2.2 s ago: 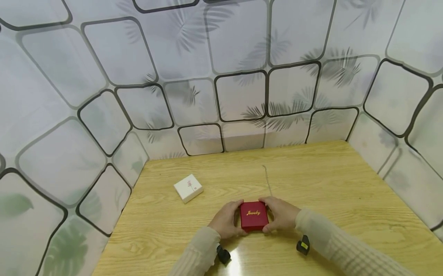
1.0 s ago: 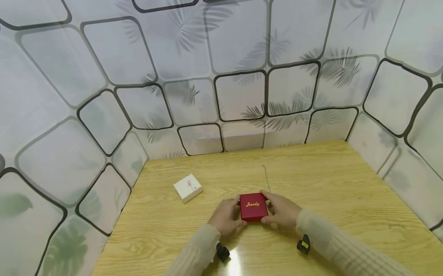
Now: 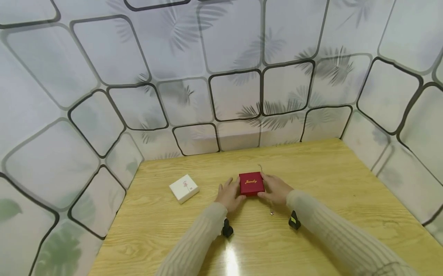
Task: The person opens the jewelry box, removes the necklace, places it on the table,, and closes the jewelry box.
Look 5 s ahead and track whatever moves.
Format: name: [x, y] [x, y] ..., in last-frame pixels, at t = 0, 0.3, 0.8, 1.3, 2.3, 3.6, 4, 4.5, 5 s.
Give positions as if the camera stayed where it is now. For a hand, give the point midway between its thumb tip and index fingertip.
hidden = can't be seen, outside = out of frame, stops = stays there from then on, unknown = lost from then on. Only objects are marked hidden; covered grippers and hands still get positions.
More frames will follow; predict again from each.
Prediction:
white box lid with pink print: [183, 188] [183, 188] [183, 188] [183, 188] [183, 188] [183, 188] [188, 186] [189, 187] [202, 193]
white jewelry box base: [186, 195] [186, 195] [186, 195] [186, 195] [186, 195] [186, 195] [190, 193] [192, 194] [204, 202]
right hand: [259, 182] [258, 178] [258, 176] [258, 177] [258, 174] [216, 194] [212, 196] [210, 198] [211, 200]

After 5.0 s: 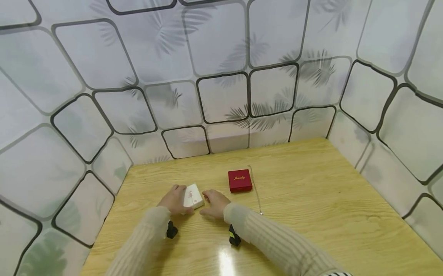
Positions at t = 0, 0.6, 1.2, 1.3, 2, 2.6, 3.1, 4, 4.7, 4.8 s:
white box lid with pink print: [192, 195] [199, 201] [205, 209] [206, 210] [220, 221] [231, 229] [242, 229] stops
white jewelry box base: [195, 204] [201, 210] hidden hidden hidden hidden hidden [243, 239] stops
left hand: [190, 198] [198, 203] [204, 211] [205, 212] [219, 224] [231, 232] [241, 231] stops
right hand: [201, 202] [202, 201] [208, 208] [209, 209] [222, 223] [235, 231] [245, 231] [246, 227] stops

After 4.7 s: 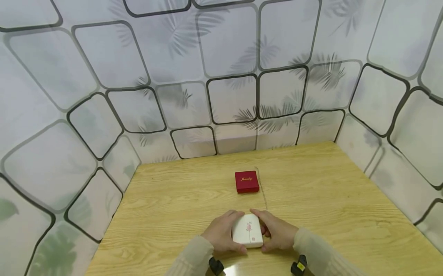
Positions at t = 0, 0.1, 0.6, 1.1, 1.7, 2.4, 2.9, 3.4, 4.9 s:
white box lid with pink print: [248, 229] [248, 229] [247, 228] [248, 229] [247, 228] [246, 226] [245, 226] [244, 224] [218, 206]
white jewelry box base: [248, 240] [249, 240] [248, 240] [248, 240] [248, 240] [248, 239] [249, 238] [249, 238] [247, 230]
left hand: [246, 230] [246, 230] [245, 228] [247, 229] [246, 227] [245, 225] [245, 225] [243, 224] [215, 209]

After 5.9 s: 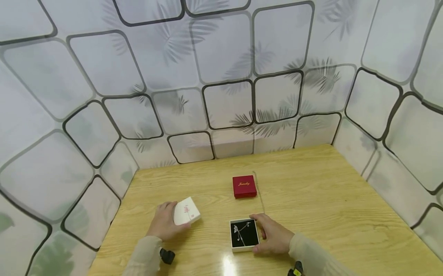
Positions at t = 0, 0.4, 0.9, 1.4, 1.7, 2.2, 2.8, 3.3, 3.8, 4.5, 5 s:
white box lid with pink print: [186, 212] [175, 217] [174, 221] stops
left hand: [184, 212] [173, 218] [171, 223] [172, 222] [177, 216] [203, 219] [226, 230] [233, 231] stops
right hand: [250, 231] [251, 231] [250, 231] [250, 231] [250, 231] [248, 229] [248, 229] [248, 229] [248, 227] [248, 226] [245, 222]

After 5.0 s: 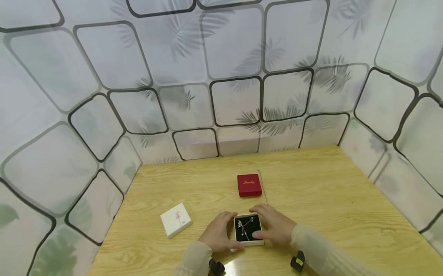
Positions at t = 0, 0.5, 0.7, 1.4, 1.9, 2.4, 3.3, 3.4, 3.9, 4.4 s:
right hand: [250, 221] [248, 224] [248, 225] [246, 227] [246, 228] [247, 230] [247, 227] [247, 225] [246, 219] [249, 218]

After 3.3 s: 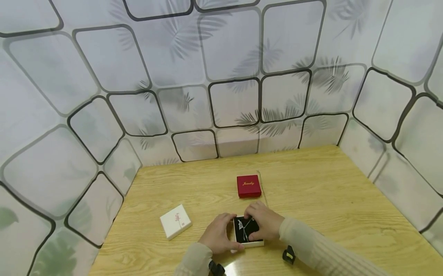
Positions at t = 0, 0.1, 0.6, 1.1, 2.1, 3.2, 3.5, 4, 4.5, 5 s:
black foam insert with silver necklace: [247, 229] [247, 229] [248, 229] [248, 229] [248, 228] [248, 219] [249, 215] [249, 213] [249, 215] [248, 217]
left hand: [240, 229] [240, 229] [240, 229] [240, 229] [241, 228] [241, 227] [241, 227] [239, 217] stops
right hand: [246, 228] [246, 226] [246, 220] [248, 219] [248, 218] [250, 209] stops

